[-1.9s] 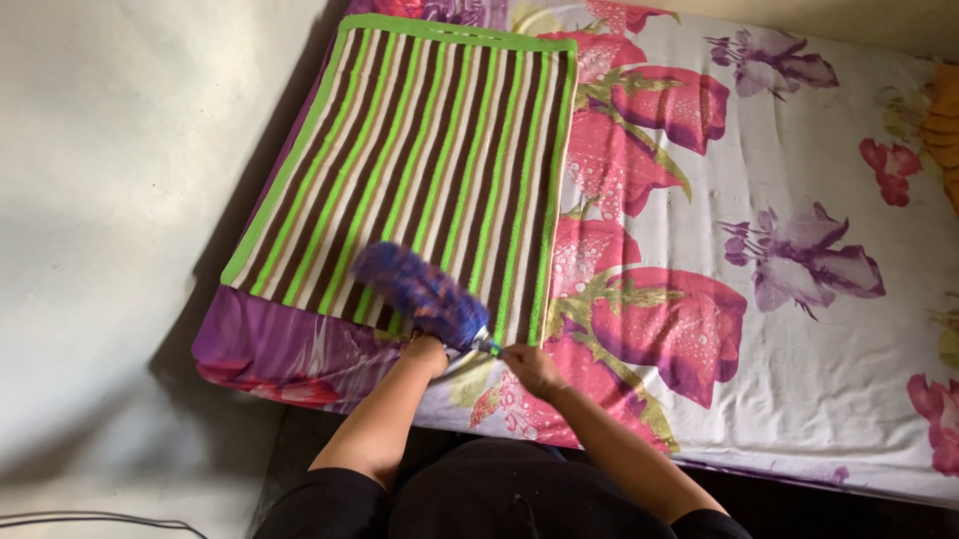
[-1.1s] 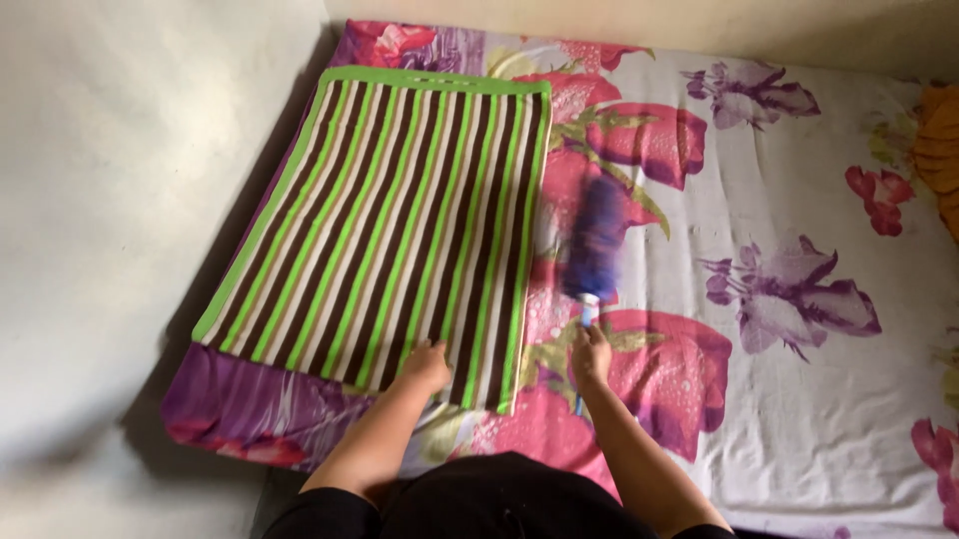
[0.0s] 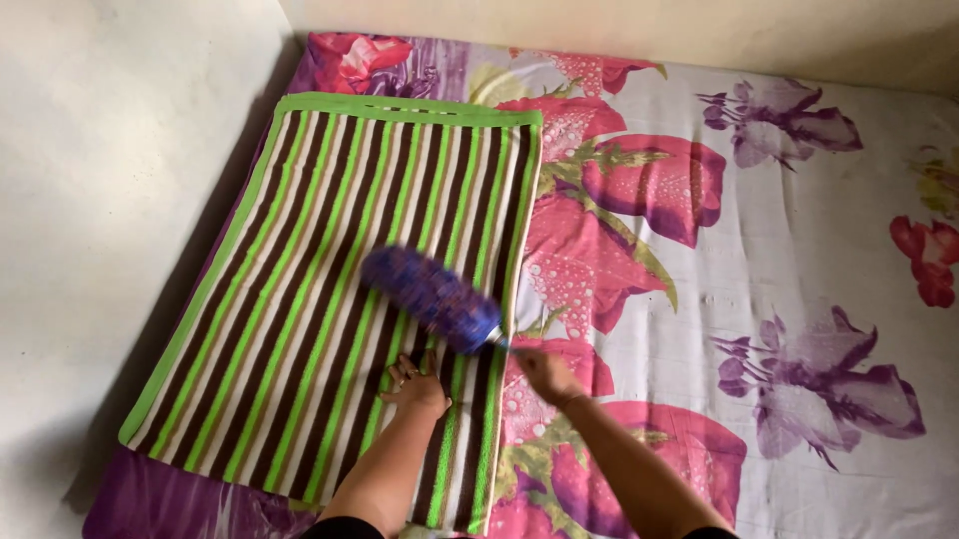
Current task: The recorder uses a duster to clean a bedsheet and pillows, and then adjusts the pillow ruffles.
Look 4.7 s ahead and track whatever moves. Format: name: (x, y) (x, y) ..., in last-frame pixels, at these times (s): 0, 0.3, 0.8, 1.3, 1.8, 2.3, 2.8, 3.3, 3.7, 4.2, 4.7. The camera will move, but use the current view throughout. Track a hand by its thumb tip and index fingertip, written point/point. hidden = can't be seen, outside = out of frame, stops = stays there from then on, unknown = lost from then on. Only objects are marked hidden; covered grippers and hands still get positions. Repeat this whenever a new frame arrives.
purple-blue fluffy duster with blue handle: (453, 311) (577, 216) (417, 294) (481, 294) (494, 337) (378, 403) (315, 449) (330, 437) (443, 369) (357, 371) (323, 389)
left hand: (450, 399)/(428, 346) (451, 399)/(429, 347) (450, 401)/(430, 348) (447, 409)/(430, 363) (394, 461)/(398, 410) (320, 480)/(325, 425) (295, 486)/(297, 429) (291, 482)/(290, 428) (289, 476)/(291, 419) (301, 460)/(295, 419) (304, 454)/(299, 426)
right hand: (520, 355)/(516, 351) (583, 270)/(581, 273) (467, 342)/(465, 335) (493, 365)/(492, 367) (490, 421)/(484, 428) (418, 489)/(419, 484) outside (373, 518)/(371, 531) (436, 452)/(435, 454) (411, 441)/(412, 442) (370, 451)/(369, 454)

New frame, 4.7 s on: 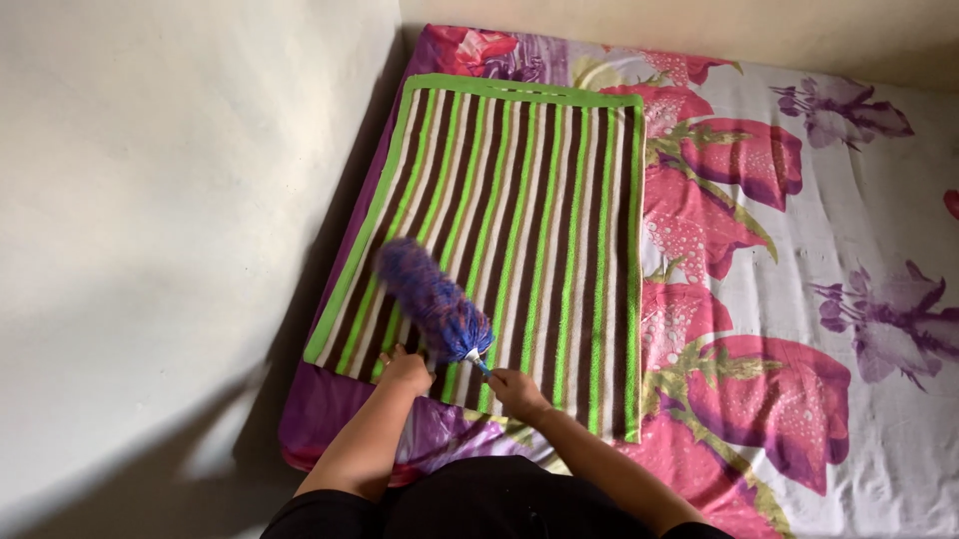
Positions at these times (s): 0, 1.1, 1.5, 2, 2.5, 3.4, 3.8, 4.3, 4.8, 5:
purple-blue fluffy duster with blue handle: (450, 320) (551, 280) (456, 257) (434, 243) (478, 182) (553, 292) (535, 312) (595, 385) (524, 383) (639, 415)
left hand: (433, 377)/(420, 356) (411, 321)/(390, 282) (427, 326)/(393, 277) (430, 327)/(395, 279) (431, 324)/(398, 278) (421, 321)/(388, 273) (434, 338)/(413, 293) (420, 365)/(418, 312) (452, 403)/(449, 341) (480, 420)/(480, 360)
right hand: (497, 371)/(490, 377) (519, 332)/(511, 341) (485, 318)/(481, 318) (463, 296)/(460, 298) (481, 227)/(478, 232) (555, 353)/(557, 357) (520, 379)/(519, 394) (552, 436)/(546, 449) (534, 462)/(538, 474) (618, 481)/(612, 493)

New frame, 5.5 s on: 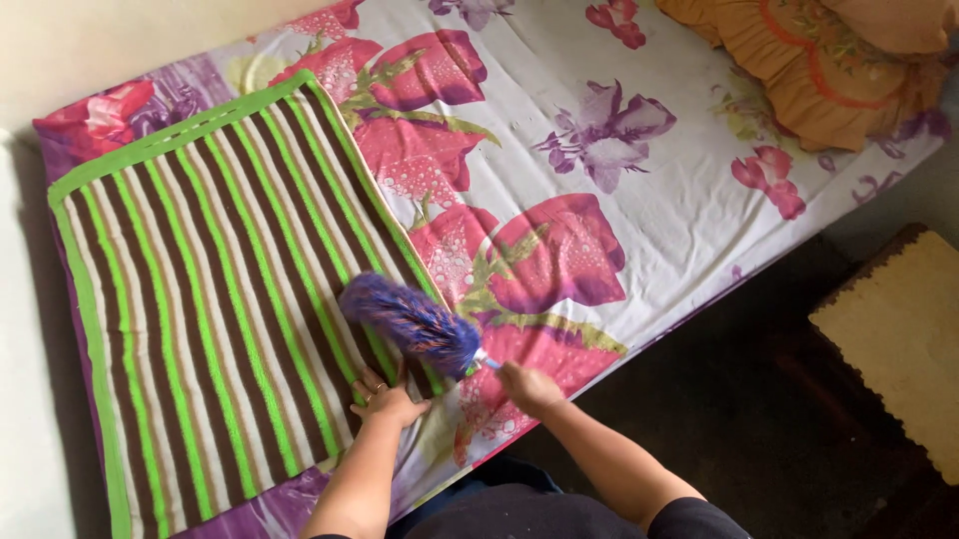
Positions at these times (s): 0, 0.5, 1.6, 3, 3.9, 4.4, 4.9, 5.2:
purple-blue fluffy duster with blue handle: (435, 335) (523, 264) (588, 275) (519, 291) (523, 244) (580, 194) (574, 179) (541, 171)
left hand: (434, 405)/(403, 357) (441, 384)/(425, 347) (544, 389)/(533, 335) (526, 322)/(516, 299) (511, 295)/(504, 288) (505, 313)/(497, 285) (526, 292)/(509, 285) (584, 238)/(602, 245)
right hand: (504, 367)/(511, 375) (539, 326)/(534, 342) (617, 328)/(618, 343) (594, 309)/(585, 304) (586, 275)/(586, 275) (608, 254)/(604, 254) (608, 225)/(606, 231) (588, 215)/(576, 217)

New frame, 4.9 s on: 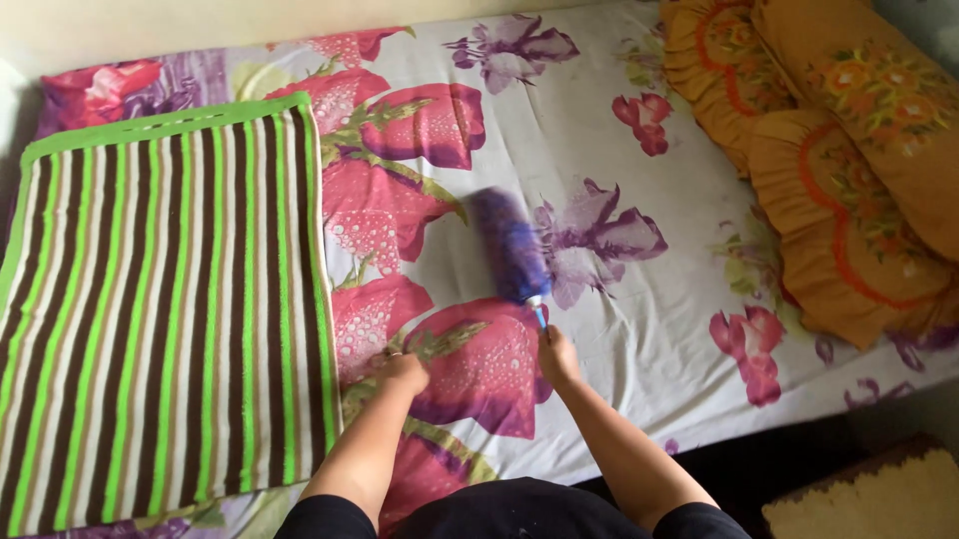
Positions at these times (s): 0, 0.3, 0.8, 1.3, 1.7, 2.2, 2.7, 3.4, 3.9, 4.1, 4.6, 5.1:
purple-blue fluffy duster with blue handle: (521, 269) (482, 252) (528, 236) (459, 223) (553, 191) (479, 199) (451, 187) (628, 197) (607, 244) (659, 247) (591, 284) (582, 312)
left hand: (422, 368)/(414, 353) (504, 336)/(520, 351) (539, 334)/(553, 343) (531, 299)/(539, 302) (541, 280)/(547, 292) (517, 290)/(507, 282) (484, 291)/(461, 261) (488, 306)/(469, 275) (494, 360)/(489, 318) (496, 373)/(490, 332) (509, 385)/(501, 349) (511, 422)/(510, 380)
right hand: (536, 331)/(537, 336) (516, 313)/(506, 311) (535, 294)/(526, 292) (504, 262)/(494, 265) (542, 241)/(535, 240) (517, 240)/(506, 244) (495, 223)/(484, 225) (600, 238)/(599, 244) (619, 300)/(608, 302) (641, 298)/(632, 302) (616, 349)/(606, 351) (602, 379)/(593, 382)

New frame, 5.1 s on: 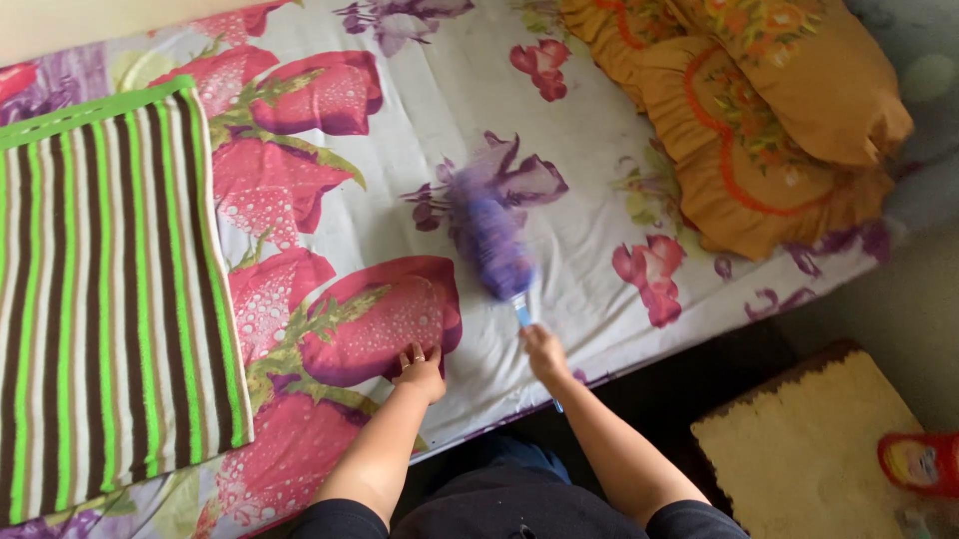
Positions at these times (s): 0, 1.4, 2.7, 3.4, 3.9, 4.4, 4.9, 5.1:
purple-blue fluffy duster with blue handle: (503, 265) (595, 181) (595, 181) (595, 181) (595, 181) (595, 181) (595, 181) (602, 173)
left hand: (440, 383)/(437, 343) (590, 364)/(588, 345) (626, 336)/(627, 322) (755, 294)/(763, 278) (742, 292)/(753, 277) (687, 310)/(701, 284) (635, 313)/(625, 307) (604, 305)/(596, 297)
right hand: (527, 327)/(521, 332) (662, 335)/(662, 341) (694, 322)/(717, 312) (819, 280)/(821, 285) (810, 301)/(811, 309) (719, 303)/(736, 262) (621, 273)/(617, 251) (596, 278)/(599, 247)

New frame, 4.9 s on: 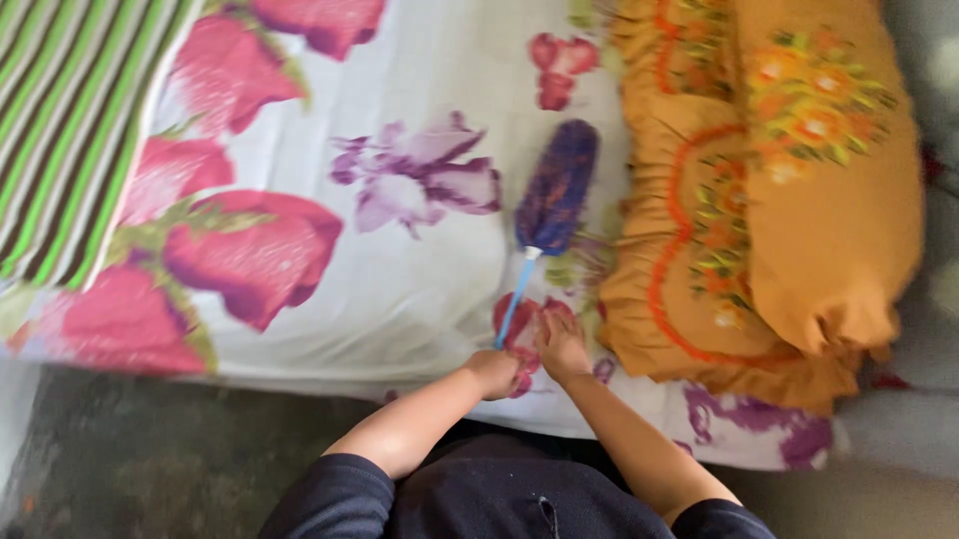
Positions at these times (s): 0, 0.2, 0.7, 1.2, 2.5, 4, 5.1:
purple-blue fluffy duster with blue handle: (545, 219) (554, 217) (626, 202) (489, 250) (573, 182) (576, 205) (463, 258)
left hand: (513, 379)/(514, 367) (489, 352)/(490, 340) (454, 360)/(455, 323) (499, 339)/(494, 314) (467, 342)/(479, 310) (461, 338)/(475, 311) (461, 335)/(466, 323)
right hand: (535, 332)/(549, 307) (510, 321)/(536, 293) (607, 284)/(604, 283) (539, 329)/(536, 323) (574, 261)/(571, 265) (579, 286)/(573, 295) (526, 319)/(523, 326)

